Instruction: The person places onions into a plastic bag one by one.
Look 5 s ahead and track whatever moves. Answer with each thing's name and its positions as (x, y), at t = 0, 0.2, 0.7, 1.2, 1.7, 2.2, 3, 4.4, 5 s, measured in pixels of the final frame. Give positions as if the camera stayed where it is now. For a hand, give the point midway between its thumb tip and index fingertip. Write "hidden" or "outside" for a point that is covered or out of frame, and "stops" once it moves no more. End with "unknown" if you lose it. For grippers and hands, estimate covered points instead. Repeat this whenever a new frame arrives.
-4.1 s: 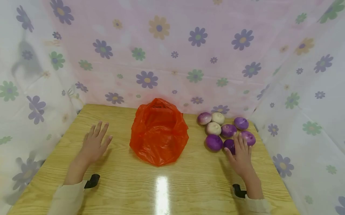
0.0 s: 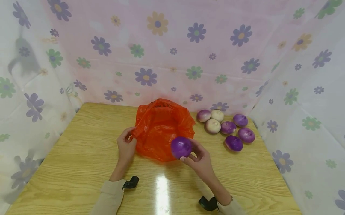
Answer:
bright purple onion: (181, 148) (177, 147) (170, 146) (164, 139) (161, 132) (161, 128) (162, 120) (165, 125) (167, 125)
right hand: (187, 149) (183, 149) (175, 146) (171, 139) (168, 131) (167, 126) (167, 118) (167, 118) (171, 122)

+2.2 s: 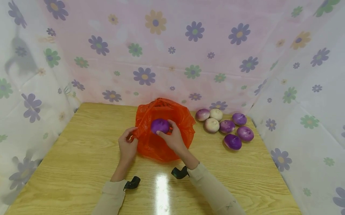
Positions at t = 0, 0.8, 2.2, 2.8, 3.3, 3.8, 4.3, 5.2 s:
bright purple onion: (160, 127) (160, 120) (164, 124) stops
right hand: (166, 125) (166, 118) (165, 117) (169, 122) (195, 126) (223, 135) (237, 138) (240, 139)

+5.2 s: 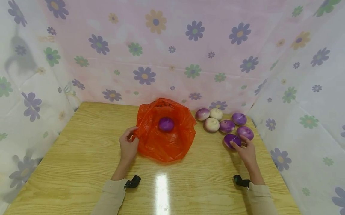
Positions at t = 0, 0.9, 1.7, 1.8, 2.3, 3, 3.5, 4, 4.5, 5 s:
dark purple onion: (232, 141) (230, 141) (223, 143) (221, 144) (210, 143) (185, 144) (168, 135) (161, 124) (160, 116) (162, 114)
right hand: (240, 139) (236, 139) (230, 142) (228, 143) (217, 143) (191, 142) (173, 133) (166, 120) (164, 113) (166, 111)

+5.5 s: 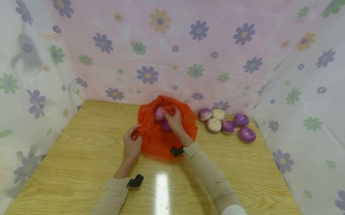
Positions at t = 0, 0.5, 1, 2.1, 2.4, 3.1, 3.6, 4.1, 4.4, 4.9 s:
right hand: (171, 108) (169, 112) (172, 118) (241, 134) (255, 131) (254, 131) (253, 132) (252, 131) (251, 132) (249, 133)

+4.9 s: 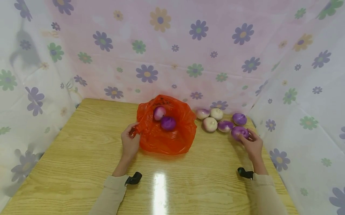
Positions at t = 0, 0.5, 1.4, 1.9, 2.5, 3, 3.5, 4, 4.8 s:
light purple onion: (239, 134) (233, 132) (202, 140) (187, 141) (159, 128) (154, 120) (152, 119) (151, 118) (151, 116)
left hand: (143, 126) (143, 126) (143, 126) (141, 126) (138, 124) (139, 124) (139, 125) (138, 124) (136, 123)
right hand: (247, 132) (240, 131) (211, 139) (194, 139) (165, 124) (157, 116) (155, 116) (156, 115) (155, 112)

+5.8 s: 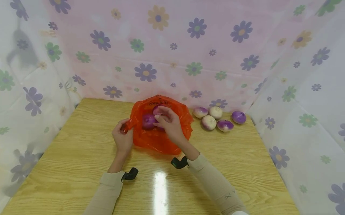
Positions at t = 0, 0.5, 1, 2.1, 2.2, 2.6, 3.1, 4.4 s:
purple onion with white patches: (225, 125) (225, 125) (224, 125) (225, 124) (225, 124) (225, 124) (227, 126) (210, 131)
right hand: (160, 112) (203, 114) (232, 121) (231, 123) (231, 123) (232, 124) (233, 126) (217, 134)

